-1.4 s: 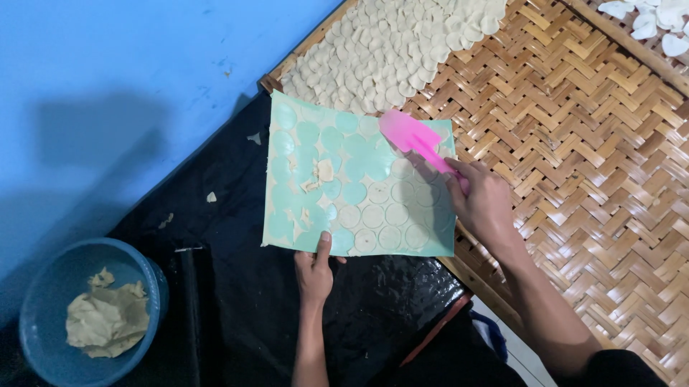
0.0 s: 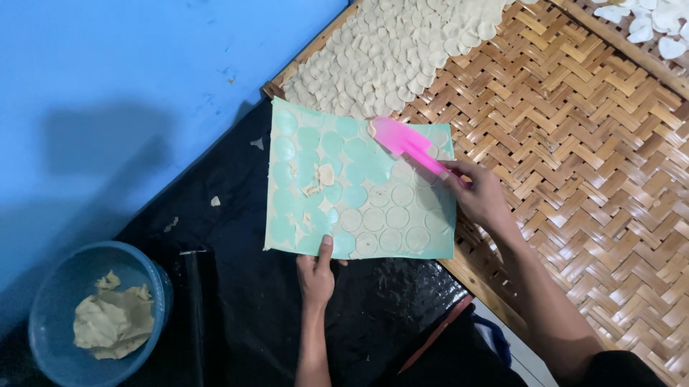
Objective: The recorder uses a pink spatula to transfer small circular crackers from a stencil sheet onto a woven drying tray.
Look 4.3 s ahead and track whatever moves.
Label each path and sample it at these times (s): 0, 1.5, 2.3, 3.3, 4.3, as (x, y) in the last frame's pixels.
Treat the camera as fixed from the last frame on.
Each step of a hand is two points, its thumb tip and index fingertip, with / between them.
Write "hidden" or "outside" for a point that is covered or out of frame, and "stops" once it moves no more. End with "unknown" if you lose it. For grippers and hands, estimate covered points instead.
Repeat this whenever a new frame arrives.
pink plastic spatula: (412, 148) (545, 32) (456, 124) (451, 168) (523, 68)
small round dough cracker: (372, 129) outside hidden hidden hidden
small round dough cracker: hidden hidden (406, 150) (406, 150) (498, 32)
right hand: (442, 177)/(442, 163) (548, 61)/(544, 63) (487, 161)/(487, 146) (483, 197)/(485, 183) (537, 109)/(535, 103)

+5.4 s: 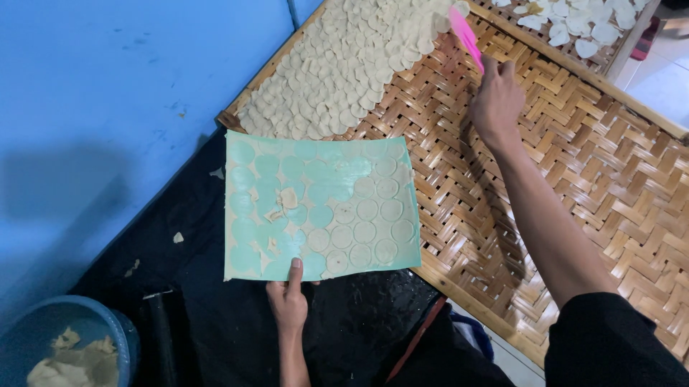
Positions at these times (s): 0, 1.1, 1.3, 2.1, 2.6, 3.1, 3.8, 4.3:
pink plastic spatula: (467, 39) (396, 159) (397, 160) (389, 155) (462, 58) (469, 56) (421, 154) (433, 174)
small round dough cracker: hidden hidden hidden (347, 137) (440, 26) (440, 34) hidden hidden
right hand: (486, 87)/(486, 57) (429, 190)/(426, 171) (430, 189)/(427, 173) (431, 185)/(421, 176) (478, 96)/(477, 86) (481, 86)/(482, 76) (463, 190)/(457, 168) (471, 206)/(466, 187)

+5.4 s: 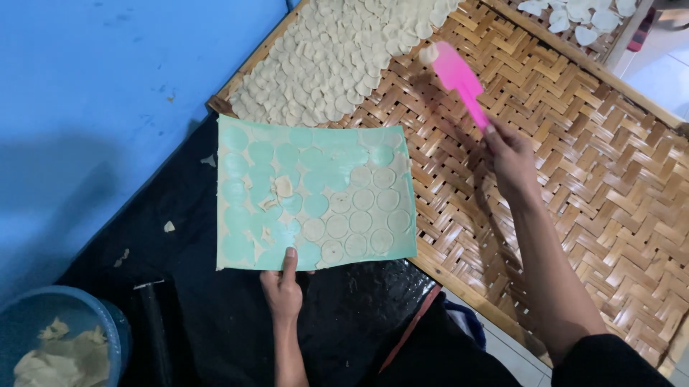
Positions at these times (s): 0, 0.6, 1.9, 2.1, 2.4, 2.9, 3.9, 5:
pink plastic spatula: (462, 83) (467, 52) (411, 181) (409, 182) (404, 182) (412, 150) (491, 24) (380, 184)
green stencil sheet with dough circles: (314, 196) (316, 195) (313, 196) (311, 195) (313, 195) (314, 196) (315, 199) (283, 191)
small round dough cracker: (428, 54) (437, 30) hidden hidden hidden hidden hidden hidden
small round dough cracker: (361, 176) (361, 176) (361, 176) (361, 176) (360, 175) (369, 131) outside hidden
left hand: (290, 249)/(305, 253) (291, 248)/(306, 253) (288, 253)/(303, 257) (287, 252)/(302, 255) (288, 252)/(302, 257) (290, 252)/(302, 254) (290, 247)/(302, 247) (275, 253)/(288, 247)
right hand: (488, 131)/(479, 122) (482, 85)/(482, 77) (457, 212)/(450, 192) (455, 213)/(449, 196) (451, 210)/(443, 195) (460, 187)/(449, 177) (500, 62)/(504, 48) (424, 220)/(416, 198)

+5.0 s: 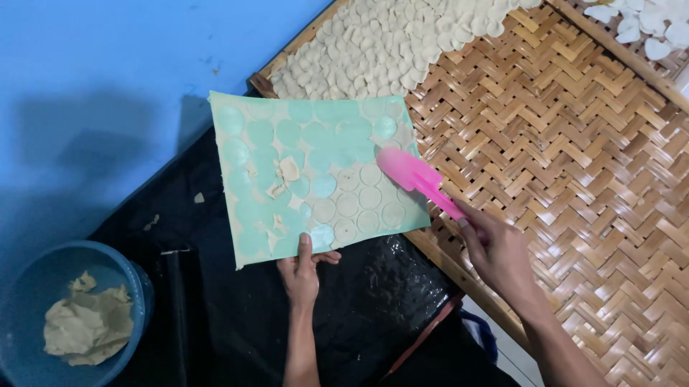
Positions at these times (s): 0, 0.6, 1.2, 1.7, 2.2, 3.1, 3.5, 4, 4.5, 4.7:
pink plastic spatula: (420, 181) (417, 185) (409, 184) (480, 120) (576, 32) (591, 22) (464, 129) (454, 160) (443, 160) (439, 162)
green stencil sheet with dough circles: (320, 175) (320, 175) (327, 172) (329, 167) (328, 174) (330, 175) (337, 159) stops
small round dough cracker: (370, 174) (371, 174) (366, 169) (444, 89) outside outside stops
left hand: (304, 235)/(317, 231) (304, 236)/(318, 233) (306, 229)/(320, 228) (307, 219)/(320, 219) (308, 222)/(319, 221) (310, 220)/(321, 220) (310, 212)/(322, 211) (312, 214)/(327, 212) stops
right hand: (461, 224)/(455, 200) (461, 227)/(460, 207) (456, 221)/(443, 210) (508, 171)/(496, 163) (581, 77)/(582, 65) (593, 79)/(605, 55) (505, 171)/(503, 149) (487, 207)/(483, 185) (478, 200)/(477, 185) (476, 204)/(475, 191)

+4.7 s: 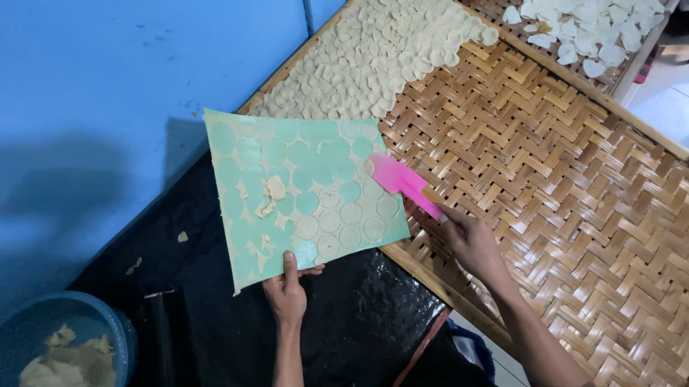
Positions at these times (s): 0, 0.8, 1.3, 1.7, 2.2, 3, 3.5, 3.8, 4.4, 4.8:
pink plastic spatula: (407, 185) (441, 151) (500, 72) (495, 63) (493, 56) (399, 144) (391, 147) (393, 147) (402, 133) (497, 73)
small round dough cracker: (369, 167) (404, 122) (477, 42) (471, 36) (467, 41) hidden hidden hidden hidden hidden
small round dough cracker: hidden hidden hidden hidden hidden hidden hidden hidden (364, 106) (474, 43)
right hand: (445, 221)/(443, 209) (478, 192)/(464, 186) (511, 111)/(507, 101) (506, 96)/(506, 87) (504, 108)/(511, 82) (432, 177)/(428, 160) (426, 180)/(421, 165) (424, 183)/(421, 167) (443, 171)/(430, 160) (510, 114)/(502, 105)

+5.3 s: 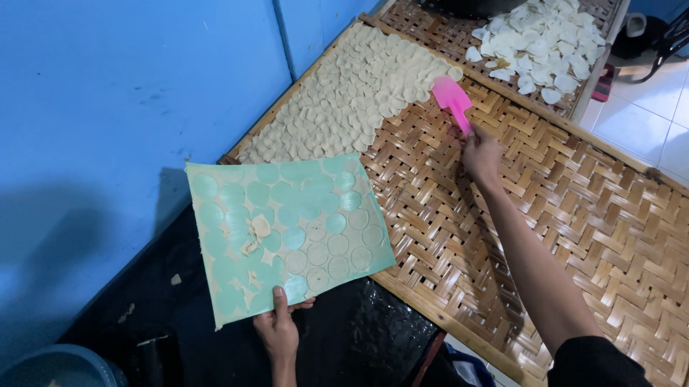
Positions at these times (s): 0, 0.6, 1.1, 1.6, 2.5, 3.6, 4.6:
pink plastic spatula: (455, 104) (391, 181) (395, 218) (389, 219) (403, 223) (463, 90) (394, 168)
green stencil sheet with dough circles: (289, 235) (282, 235) (278, 232) (277, 233) (277, 229) (283, 234) (273, 234)
small round dough cracker: hidden (349, 217) (349, 217) (349, 214) (356, 201) (437, 72) hidden
right hand: (471, 133)/(470, 123) (437, 211)/(430, 194) (439, 250)/(431, 230) (435, 244)/(429, 232) (446, 243)/(438, 248) (477, 122)/(478, 115) (433, 206)/(431, 189)

